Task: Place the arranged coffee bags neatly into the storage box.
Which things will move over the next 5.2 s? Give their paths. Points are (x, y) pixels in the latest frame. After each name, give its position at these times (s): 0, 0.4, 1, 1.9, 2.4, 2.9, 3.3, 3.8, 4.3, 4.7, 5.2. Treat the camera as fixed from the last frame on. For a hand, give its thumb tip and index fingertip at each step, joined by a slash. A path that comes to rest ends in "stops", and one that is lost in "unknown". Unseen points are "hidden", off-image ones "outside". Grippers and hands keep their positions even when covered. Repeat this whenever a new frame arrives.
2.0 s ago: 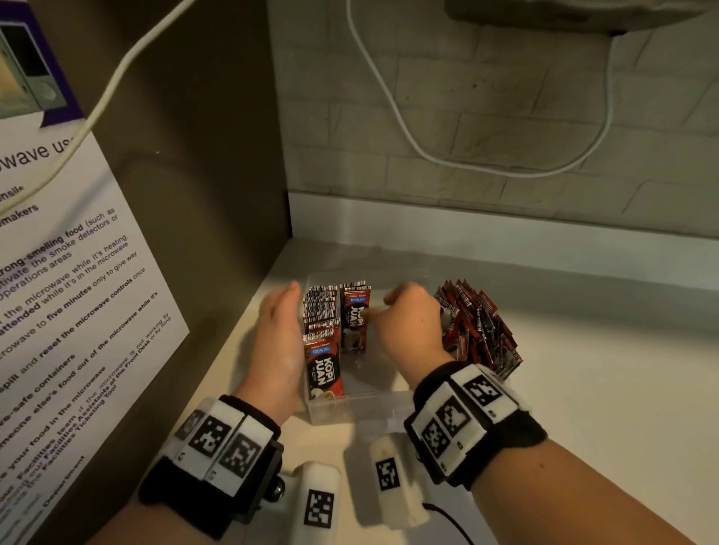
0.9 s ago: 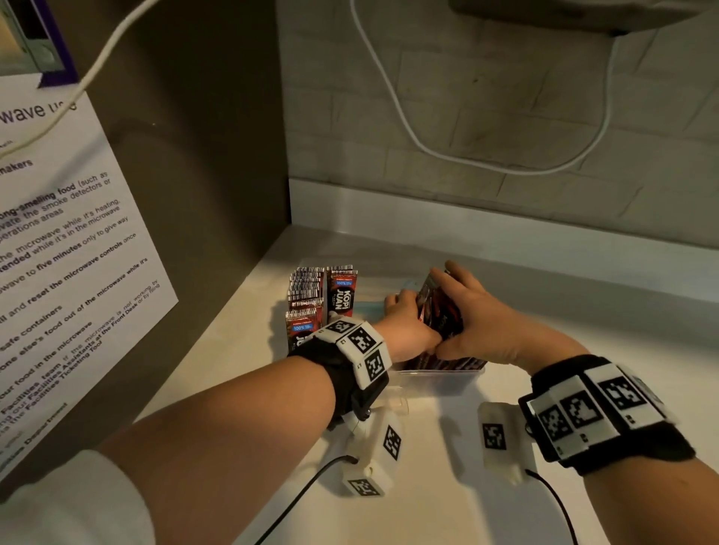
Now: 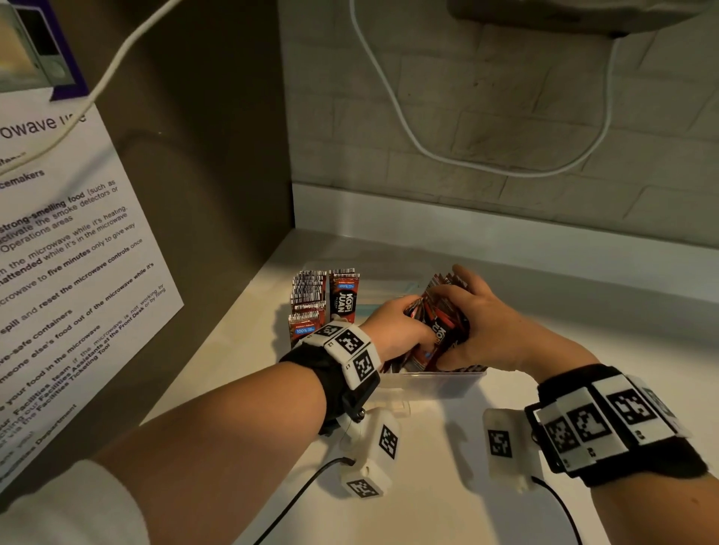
handful of red coffee sachets: (418, 335) (414, 332) (412, 330) (392, 326) (397, 329) (382, 309) (365, 285) (370, 268) (374, 277) (363, 284) (360, 263)
left hand: (431, 346)/(443, 315) (418, 342)/(434, 319) (422, 342)/(437, 318) (405, 333)/(413, 315) (411, 336)/(419, 323) (392, 312)/(394, 297) (379, 282)/(389, 273) (398, 243)/(400, 259) (401, 244)/(398, 267) (383, 231)/(372, 229) (387, 251)/(404, 244)
right hand: (434, 365)/(428, 284) (436, 356)/(428, 285) (429, 354)/(425, 289) (435, 322)/(436, 261) (440, 313)/(444, 262) (448, 290)/(451, 246) (351, 336)/(371, 291) (370, 309)/(382, 267) (362, 307)/(385, 296) (355, 311)/(388, 301) (357, 303)/(375, 284)

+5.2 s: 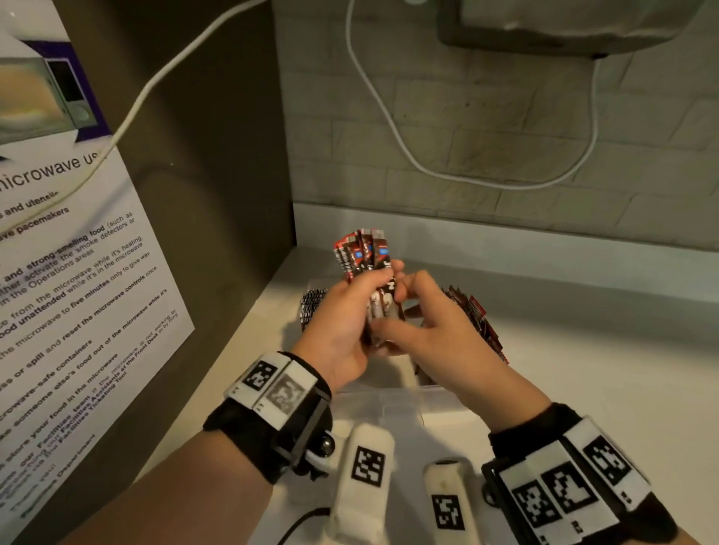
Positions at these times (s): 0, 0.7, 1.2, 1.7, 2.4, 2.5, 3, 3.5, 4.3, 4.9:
handful of red coffee sachets: (370, 281) (324, 272) (257, 264) (266, 273) (293, 269) (315, 274) (279, 268) (281, 276) (281, 278) (312, 273)
red Kopi Juan coffee sachet: hidden (361, 263) (351, 322) (348, 320) (340, 321) (340, 321) (340, 321) (340, 321) hidden hidden
red Kopi Juan coffee sachet: hidden hidden hidden hidden hidden hidden (375, 286) (357, 331) (344, 327) (334, 338)
left hand: (395, 269)/(411, 261) (369, 307)/(371, 278) (298, 263)/(285, 247) (304, 272)/(291, 258) (319, 261)/(323, 262) (346, 270)/(344, 265) (315, 251)/(307, 252) (318, 258)/(310, 258) (317, 262)/(308, 260) (350, 258)/(354, 264)
right hand: (369, 320)/(385, 301) (366, 268)/(383, 266) (368, 327)/(371, 323) (362, 332)/(366, 326) (364, 276)/(374, 285) (354, 255)/(365, 271) (383, 288)/(388, 283) (362, 334)/(370, 326) (346, 338)/(364, 326) (348, 293)/(351, 279)

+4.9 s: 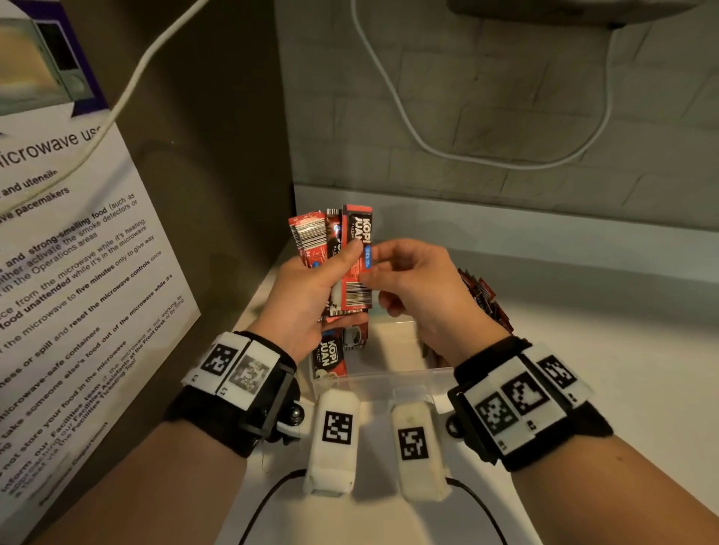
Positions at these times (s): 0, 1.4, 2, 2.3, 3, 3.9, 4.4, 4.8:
handful of red coffee sachets: (321, 256) (283, 250) (283, 248) (282, 245) (318, 255) (283, 258) (297, 257) (316, 259)
red Kopi Juan coffee sachet: (357, 258) (375, 293) (359, 313) (354, 313) (356, 321) hidden hidden hidden
red Kopi Juan coffee sachet: hidden hidden hidden hidden (357, 237) (357, 318) (355, 318) (358, 326)
left hand: (362, 240)/(363, 247) (312, 226)/(311, 227) (320, 233)/(316, 241) (302, 249)/(308, 239) (357, 255)/(352, 244) (312, 240)/(311, 244) (314, 253)/(326, 244) (353, 263)/(346, 256)
right hand: (359, 276)/(361, 263) (384, 305)/(380, 297) (369, 323)/(372, 313) (360, 324)/(371, 314) (368, 259)/(373, 257) (356, 336)/(371, 330) (361, 337)/(372, 328) (374, 243)/(374, 258)

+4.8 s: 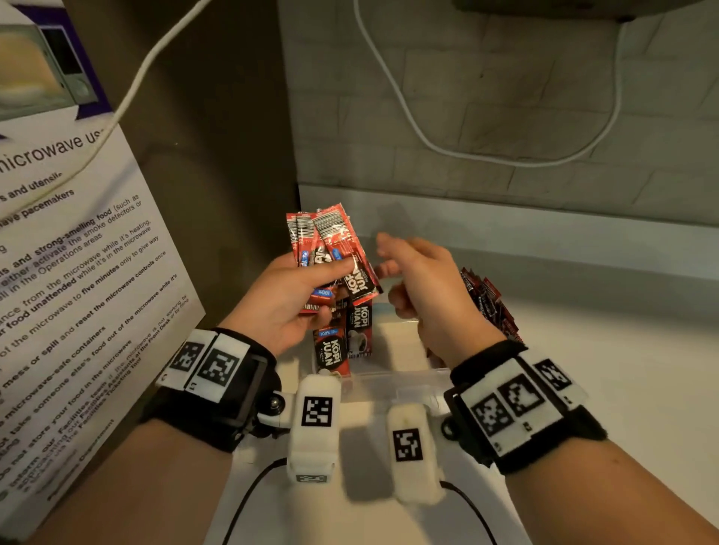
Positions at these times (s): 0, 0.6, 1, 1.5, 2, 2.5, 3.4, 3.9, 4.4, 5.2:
handful of red coffee sachets: (318, 258) (332, 253) (302, 244) (281, 245) (284, 248) (327, 256) (329, 257) (250, 245) (257, 246) (317, 261)
red Kopi Juan coffee sachet: (347, 254) (388, 274) (388, 261) (361, 323) (359, 329) (362, 342) (362, 342) (362, 342) hidden hidden
red Kopi Juan coffee sachet: hidden hidden hidden hidden hidden (359, 248) (398, 249) (378, 346) (375, 332) (359, 342)
left hand: (356, 262)/(349, 255) (384, 273)/(367, 249) (336, 217)/(335, 231) (288, 208)/(307, 231) (295, 234)/(313, 231) (360, 246)/(358, 244) (357, 242)/(356, 252) (261, 211)/(278, 232) (269, 212)/(285, 231) (359, 245)/(359, 243)
right hand: (376, 242)/(376, 257) (400, 263)/(394, 254) (392, 272)/(401, 269) (360, 329)/(370, 326) (359, 332)/(377, 321) (356, 279)/(366, 268) (388, 252)/(387, 245) (368, 354)/(378, 332) (372, 345)/(377, 333) (354, 245)/(362, 257)

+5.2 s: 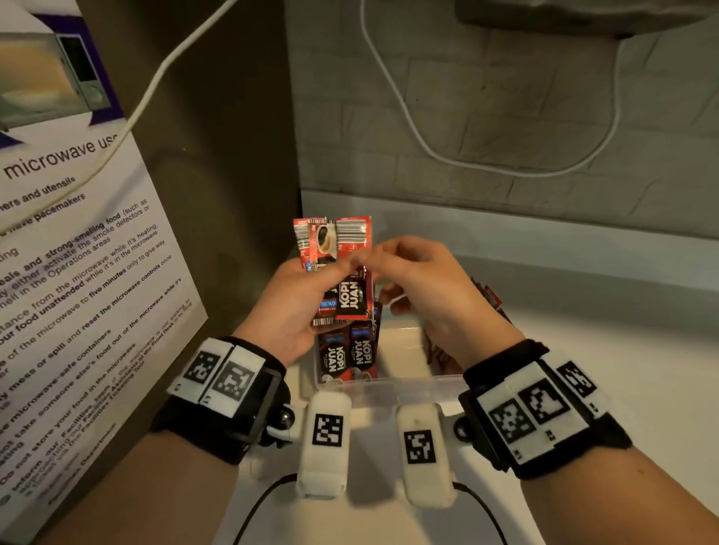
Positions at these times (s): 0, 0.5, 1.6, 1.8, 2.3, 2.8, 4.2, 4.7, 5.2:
handful of red coffee sachets: (321, 267) (301, 257) (312, 270) (321, 263) hidden hidden hidden hidden hidden
red Kopi Juan coffee sachet: (354, 267) (367, 286) (364, 349) (364, 349) (364, 349) (364, 349) hidden hidden hidden
red Kopi Juan coffee sachet: hidden hidden hidden (348, 275) (378, 283) (407, 246) (369, 353) hidden hidden
red Kopi Juan coffee sachet: hidden hidden hidden hidden (310, 257) (295, 265) (378, 299) (362, 346) (359, 345)
neat stack of coffee sachets: (334, 351) (334, 351) (334, 351) (334, 351) (334, 351) (334, 351) (334, 351) (333, 319) (336, 317)
left hand: (364, 252)/(363, 250) (349, 251)/(328, 242) (331, 243)/(341, 249) (361, 252)/(357, 253) (355, 255)/(350, 250) (281, 225)/(328, 248) (376, 273)/(364, 235) (354, 363)/(326, 319) (345, 355)/(344, 313)
right hand: (359, 252)/(366, 264) (375, 286)/(365, 280) (373, 294)/(392, 300) (354, 277)/(362, 273) (380, 271)/(376, 266) (406, 257)/(408, 257) (389, 325)/(386, 306) (363, 371)/(382, 342) (351, 378)/(353, 347)

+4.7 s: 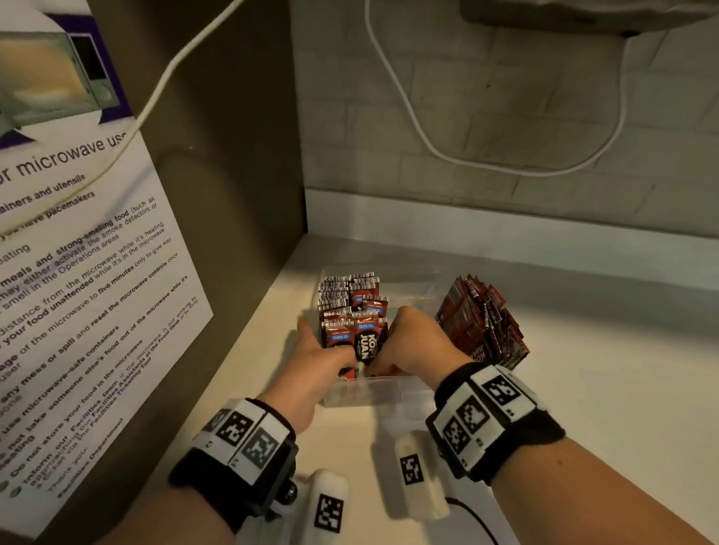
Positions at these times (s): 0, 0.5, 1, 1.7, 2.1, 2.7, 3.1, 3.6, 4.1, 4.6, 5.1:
left hand: (358, 361)/(330, 317) (349, 353)/(349, 311) (342, 358)/(348, 310) (344, 355)/(347, 308) (344, 352)/(347, 307) (341, 357)/(343, 306) (334, 365)/(336, 308) (451, 323)/(420, 258) (481, 373)/(454, 291) (479, 364)/(463, 311) (469, 371)/(474, 342)
right hand: (367, 369)/(386, 340) (355, 376)/(357, 345) (368, 358)/(371, 335) (367, 342)/(370, 295) (354, 343)/(382, 274) (345, 356)/(368, 266) (342, 360)/(371, 262) (485, 287)/(496, 223) (485, 382)/(478, 267) (467, 369)/(464, 279) (469, 371)/(457, 302)

